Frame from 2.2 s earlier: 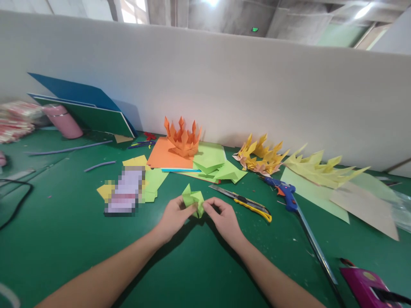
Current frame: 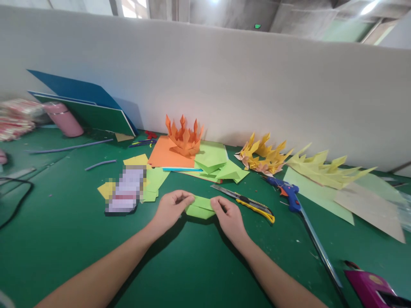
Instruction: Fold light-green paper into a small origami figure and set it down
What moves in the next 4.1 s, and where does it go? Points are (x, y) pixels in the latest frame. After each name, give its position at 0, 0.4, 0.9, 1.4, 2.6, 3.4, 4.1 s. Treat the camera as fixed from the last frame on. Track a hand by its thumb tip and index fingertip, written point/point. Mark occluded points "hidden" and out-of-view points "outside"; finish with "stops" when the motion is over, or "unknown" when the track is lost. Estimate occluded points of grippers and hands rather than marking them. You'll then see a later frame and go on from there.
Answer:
left hand: (195, 198)/(194, 200) (196, 197)/(191, 203) (193, 206)/(201, 212) (190, 211)/(198, 215) (196, 219)/(197, 218) (197, 212)/(195, 216) (193, 208)/(193, 213)
right hand: (212, 200)/(209, 209) (210, 202)/(205, 207) (209, 206)/(200, 210) (206, 210)/(201, 205) (200, 219)/(200, 216) (206, 210)/(206, 214) (207, 210)/(209, 214)

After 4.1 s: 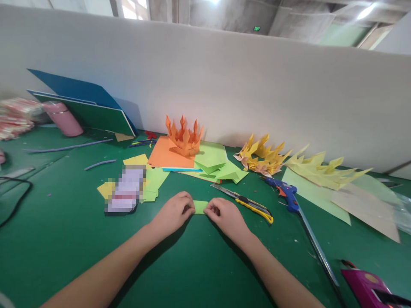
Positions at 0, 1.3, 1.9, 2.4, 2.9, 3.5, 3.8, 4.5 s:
left hand: (192, 208)/(192, 213) (188, 204)/(193, 210) (188, 209)/(193, 213) (190, 213)/(194, 219) (189, 215)/(194, 220) (192, 207)/(191, 206) (195, 208)/(196, 200) (198, 209)/(197, 211)
right hand: (207, 211)/(208, 214) (207, 210)/(201, 212) (207, 210)/(202, 210) (209, 208)/(209, 210) (211, 213)/(209, 208) (213, 213)/(200, 202) (205, 207)/(200, 202) (206, 203)/(201, 205)

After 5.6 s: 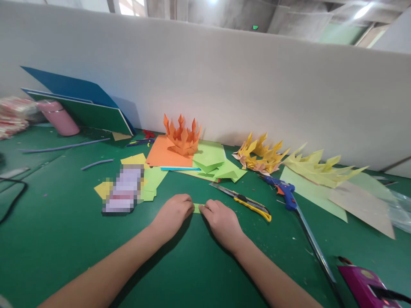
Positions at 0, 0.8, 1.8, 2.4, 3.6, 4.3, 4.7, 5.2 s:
light-green origami paper: (197, 208) (196, 209) (196, 208) (203, 209) (203, 201) (201, 206) (199, 208) (199, 209)
left hand: (192, 206)/(192, 216) (188, 205)/(188, 216) (189, 207)/(193, 214) (192, 212)/(195, 212) (197, 203)/(199, 206) (203, 200)/(199, 211) (200, 200)/(195, 210) (203, 205)/(196, 210)
right hand: (205, 211)/(200, 210) (204, 211)/(202, 210) (207, 212)/(201, 210) (213, 210)/(207, 206) (207, 204)/(205, 193) (204, 206)/(200, 195) (203, 207)/(198, 204) (202, 207)/(200, 205)

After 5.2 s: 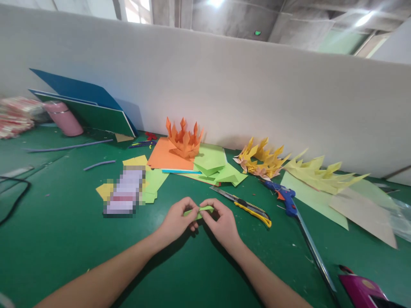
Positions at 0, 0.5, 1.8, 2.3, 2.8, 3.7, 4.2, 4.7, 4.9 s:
left hand: (204, 209)/(196, 214) (204, 206)/(197, 214) (204, 206)/(195, 210) (204, 210)/(199, 206) (199, 208)/(198, 203) (199, 209)/(201, 205) (201, 205)/(199, 203) (200, 211)/(201, 208) (201, 211)/(199, 207)
right hand: (202, 211)/(201, 209) (203, 212)/(199, 211) (204, 211)/(201, 212) (202, 212)/(197, 216) (208, 206)/(203, 205) (207, 210)/(198, 213) (203, 215)/(206, 197) (203, 213)/(200, 212) (202, 212)/(202, 212)

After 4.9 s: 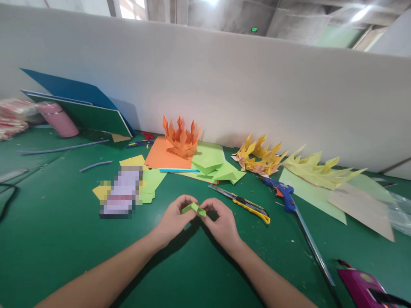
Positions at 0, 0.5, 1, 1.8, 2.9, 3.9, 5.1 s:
left hand: (199, 210)/(197, 206) (200, 206)/(197, 209) (200, 212)/(197, 210) (204, 209)/(199, 208) (205, 210)/(199, 210) (201, 214)/(196, 207) (201, 207)/(190, 192)
right hand: (200, 211)/(200, 211) (201, 211)/(199, 213) (200, 212)/(198, 212) (201, 211)/(201, 209) (204, 206)/(207, 214) (203, 213)/(199, 214) (201, 209)/(209, 205)

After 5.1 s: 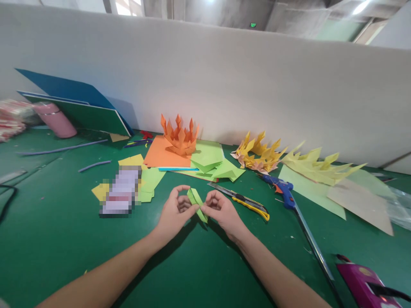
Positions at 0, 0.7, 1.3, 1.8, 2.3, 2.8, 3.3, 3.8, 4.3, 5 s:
left hand: (200, 204)/(189, 190) (200, 206)/(192, 204) (199, 203)/(194, 209) (200, 205)/(193, 212) (202, 203)/(196, 202) (200, 208)/(194, 201) (200, 205)/(194, 211) (202, 207)/(198, 211) (199, 202)/(193, 211) (202, 206)/(194, 211)
right hand: (200, 207)/(208, 202) (199, 203)/(200, 206) (198, 207)/(203, 213) (198, 207)/(205, 214) (200, 204)/(202, 210) (199, 206)/(203, 210) (196, 213)/(201, 206) (201, 207)/(201, 201) (201, 210)/(200, 202) (200, 210)/(199, 209)

